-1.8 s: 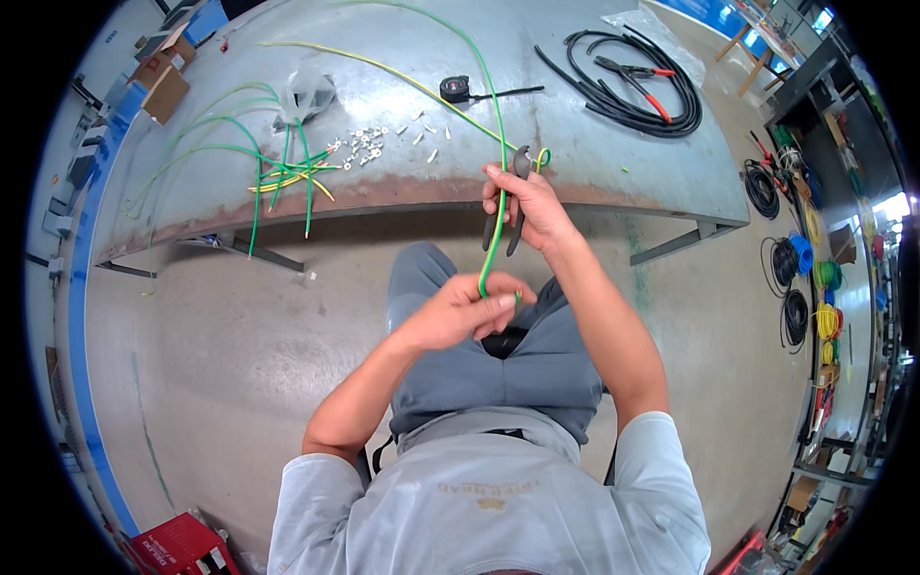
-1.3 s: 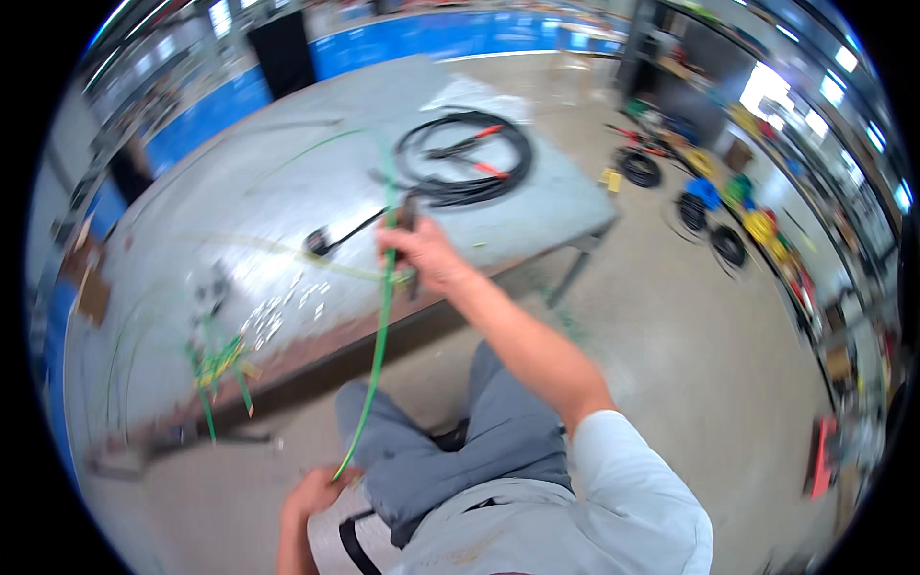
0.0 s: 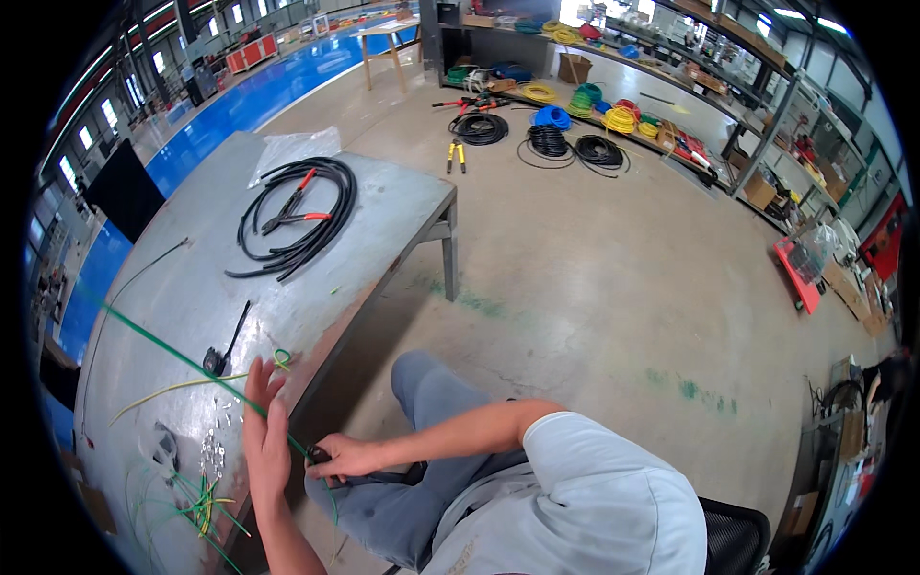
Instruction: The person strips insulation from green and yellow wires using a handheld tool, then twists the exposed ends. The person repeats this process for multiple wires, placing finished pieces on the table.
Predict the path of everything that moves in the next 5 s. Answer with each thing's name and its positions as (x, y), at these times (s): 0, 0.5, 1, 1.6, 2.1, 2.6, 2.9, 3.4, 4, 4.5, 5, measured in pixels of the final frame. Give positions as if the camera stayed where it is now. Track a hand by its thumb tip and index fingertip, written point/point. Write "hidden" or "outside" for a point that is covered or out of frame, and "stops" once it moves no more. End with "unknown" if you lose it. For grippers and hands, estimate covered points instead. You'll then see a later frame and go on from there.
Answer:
dark-handled cutting pliers: (319, 460) (355, 440) (386, 387) (360, 405) (366, 413) (368, 415) (372, 418) (368, 418) (369, 417) (371, 418) (334, 436)
green-yellow wire: (244, 400) (271, 401) (338, 469) (314, 521) (319, 523) (320, 526) (320, 526) (320, 528) (321, 528) (322, 529) (370, 454)
left hand: (272, 404)/(256, 366) (220, 327)/(237, 299) (326, 407)/(333, 388) (350, 438)/(352, 421) (364, 444)/(365, 429) (373, 447)/(371, 432) (374, 448)/(372, 434) (370, 449)/(367, 433) (369, 448)/(366, 434) (371, 445)/(365, 435) (361, 477)/(368, 466)
right hand: (310, 472)/(317, 476) (340, 451)/(353, 460) (376, 398)/(393, 400) (376, 412)/(325, 386) (379, 414)/(329, 399) (358, 421)/(352, 412) (362, 427)/(351, 419) (360, 422)/(339, 412) (362, 421)/(347, 411) (351, 428)/(362, 414) (305, 449)/(303, 429)

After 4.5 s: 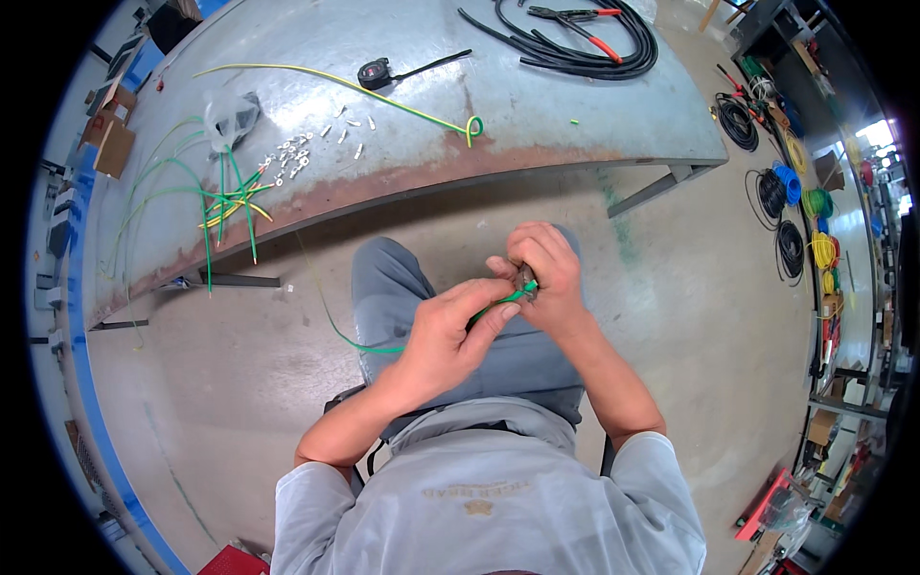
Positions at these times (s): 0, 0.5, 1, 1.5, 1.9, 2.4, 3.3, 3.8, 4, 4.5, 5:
dark-handled cutting pliers: (525, 276) (524, 294) (495, 294) (660, 185) (556, 267) (529, 267) (495, 267) (504, 275) (506, 274) (510, 278) (499, 266)
green-yellow wire: (362, 348) (531, 341) (485, 335) (447, 280) (320, 374) (325, 371) (346, 371) (343, 369) (343, 369) (348, 370) (338, 372)
left hand: (510, 310)/(515, 295) (498, 358)/(509, 345) (460, 353)/(466, 359) (444, 292)/(455, 301) (474, 282)/(490, 292) (454, 283)/(483, 274) (484, 307)/(498, 309) (485, 310)/(499, 310) (481, 311)/(496, 312) (488, 319)/(501, 312) (486, 324)/(509, 336)
right hand: (492, 264)/(520, 264) (468, 274)/(491, 251) (439, 294)/(485, 279) (657, 159)/(628, 155) (488, 274)/(477, 255) (502, 262)/(504, 260) (483, 273)/(469, 236) (483, 277)/(479, 252) (484, 282)/(483, 260) (478, 273)/(495, 263) (454, 268)/(467, 246)

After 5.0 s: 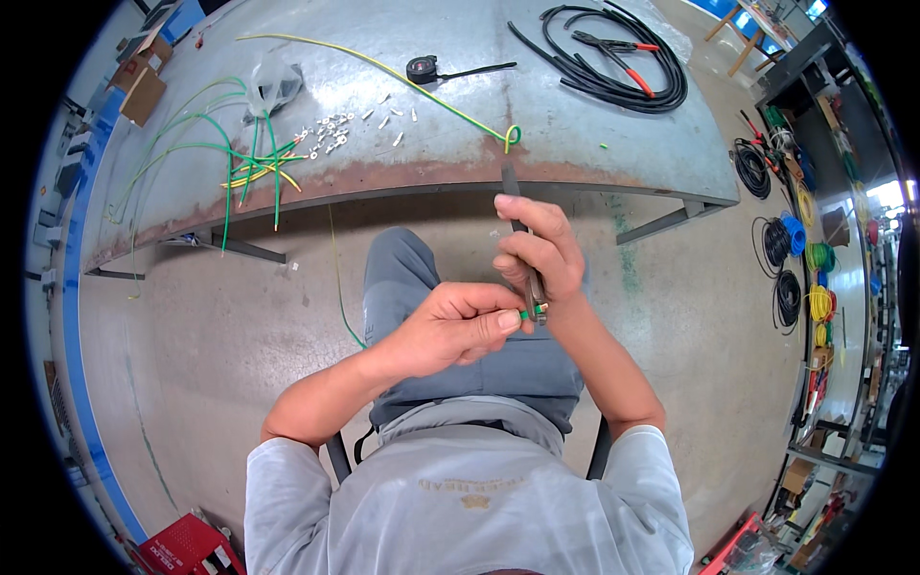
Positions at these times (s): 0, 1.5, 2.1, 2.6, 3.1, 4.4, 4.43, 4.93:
dark-handled cutting pliers: (529, 262) (540, 303) (540, 278) (587, 235) (546, 243) (531, 290) (533, 288) (544, 272)
green-yellow wire: (359, 342) (378, 318) (362, 328) (373, 298) (332, 263) (173, 175) stops
green-yellow wire with looped end: (400, 78) (400, 78) (400, 78) (400, 78) (400, 78) (400, 78) (400, 78) (357, 43)
left hand: (511, 312)/(529, 328) (511, 297)/(514, 284) (498, 306)/(498, 296) (358, 299)/(357, 279) (173, 318)/(176, 308) (481, 137)/(493, 121) (491, 141)/(506, 128) (473, 91)/(461, 77)
right hand: (487, 257)/(502, 240) (526, 311)/(527, 310) (505, 290)/(516, 285) (556, 229)/(574, 219) (523, 241)/(533, 235) (519, 288)/(504, 286) (520, 284)/(505, 282) (532, 267)/(514, 268)

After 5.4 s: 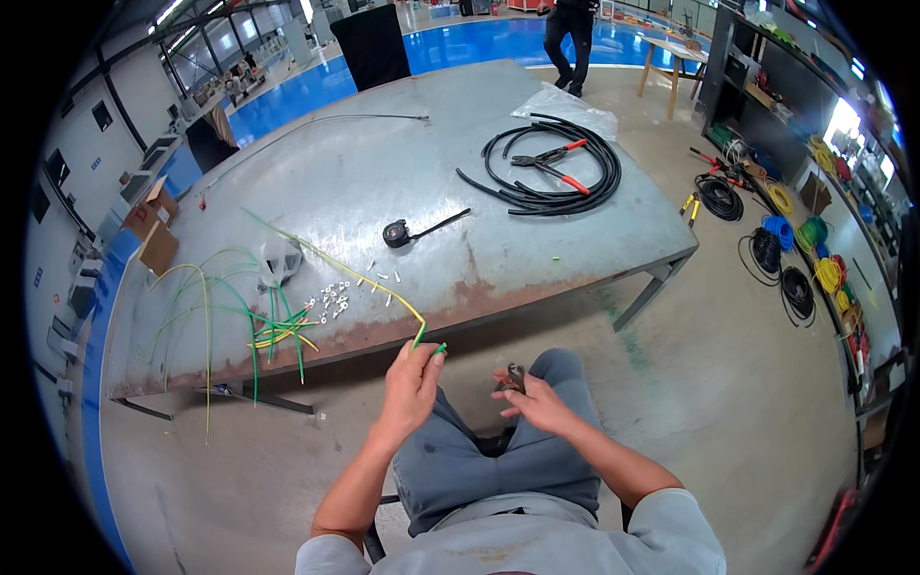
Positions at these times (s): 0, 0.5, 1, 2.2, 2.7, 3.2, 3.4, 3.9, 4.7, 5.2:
dark-handled cutting pliers: (515, 381) (477, 364) (478, 370) (517, 357) (523, 362) (519, 369) (519, 374) (507, 376) (473, 375) (472, 379)
green-yellow wire with looped end: (356, 273) (371, 285) (379, 292) (376, 285) (372, 289) (348, 287) (344, 288) (350, 284) (379, 307) (382, 307)
left hand: (440, 355)/(437, 348) (454, 377)/(455, 363) (468, 381)/(467, 367) (453, 383)/(453, 373) (465, 389)/(472, 357) (454, 372)/(423, 327) (451, 372)/(411, 332) (446, 375)/(428, 351) (459, 385)/(458, 379) (461, 388)/(458, 385)
right hand: (509, 391)/(499, 374) (486, 380)/(471, 336) (492, 379)/(477, 329) (486, 364)/(496, 371) (503, 371)/(491, 365) (507, 374)/(505, 364) (511, 378)/(512, 365) (508, 383)/(492, 360) (479, 389)/(464, 338) (477, 387)/(459, 339)

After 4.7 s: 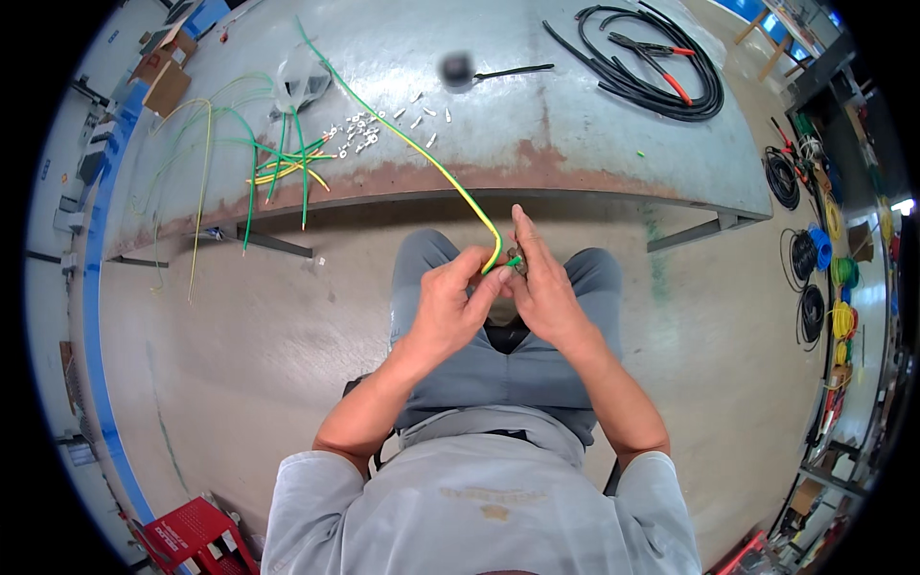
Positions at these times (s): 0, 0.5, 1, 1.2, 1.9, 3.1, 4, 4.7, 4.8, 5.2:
dark-handled cutting pliers: (519, 259) (517, 263) (525, 264) (527, 268) (531, 251) (565, 283) (598, 267) (499, 217) (500, 222) (501, 280)
green-yellow wire with looped end: (417, 147) (416, 149) (418, 149) (421, 150) (373, 119) (440, 130) (426, 138) (439, 157) (443, 165) (375, 145)
left hand: (505, 270)/(504, 261) (506, 275)/(503, 268) (506, 281)/(509, 270) (510, 285)/(515, 270) (505, 288)/(512, 296) (537, 283)/(535, 275) (499, 261)/(505, 259) (435, 218)/(460, 226) (424, 192)/(453, 201) outside
right hand: (520, 276)/(521, 210) (519, 274)/(517, 211) (519, 274)/(523, 243) (509, 273)/(524, 258) (499, 237)/(517, 227) (549, 292)/(551, 277) (588, 263)/(579, 251) (468, 218)/(464, 206) (468, 226)/(465, 213) (477, 279)/(479, 259)

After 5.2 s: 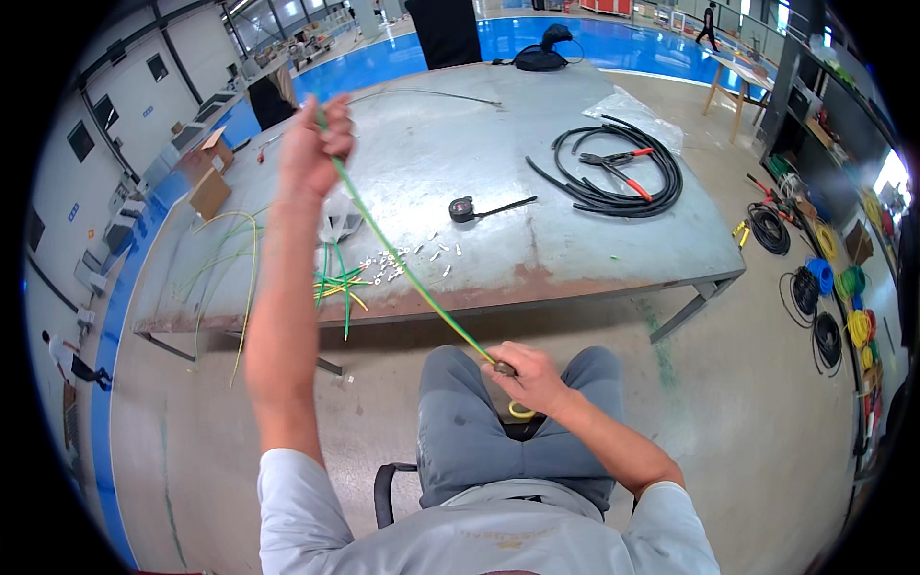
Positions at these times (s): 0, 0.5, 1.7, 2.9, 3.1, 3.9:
dark-handled cutting pliers: (506, 369) (497, 327) (660, 403) (505, 339) (517, 343) (559, 357)
green-yellow wire with looped end: (410, 273) (267, 224) (467, 369) (391, 303) (335, 354) (359, 341)
right hand: (487, 370)/(487, 355) (475, 329)/(472, 311) (701, 414)/(657, 419) (488, 329)/(477, 336) (454, 351)/(449, 348) (547, 357)/(538, 361)

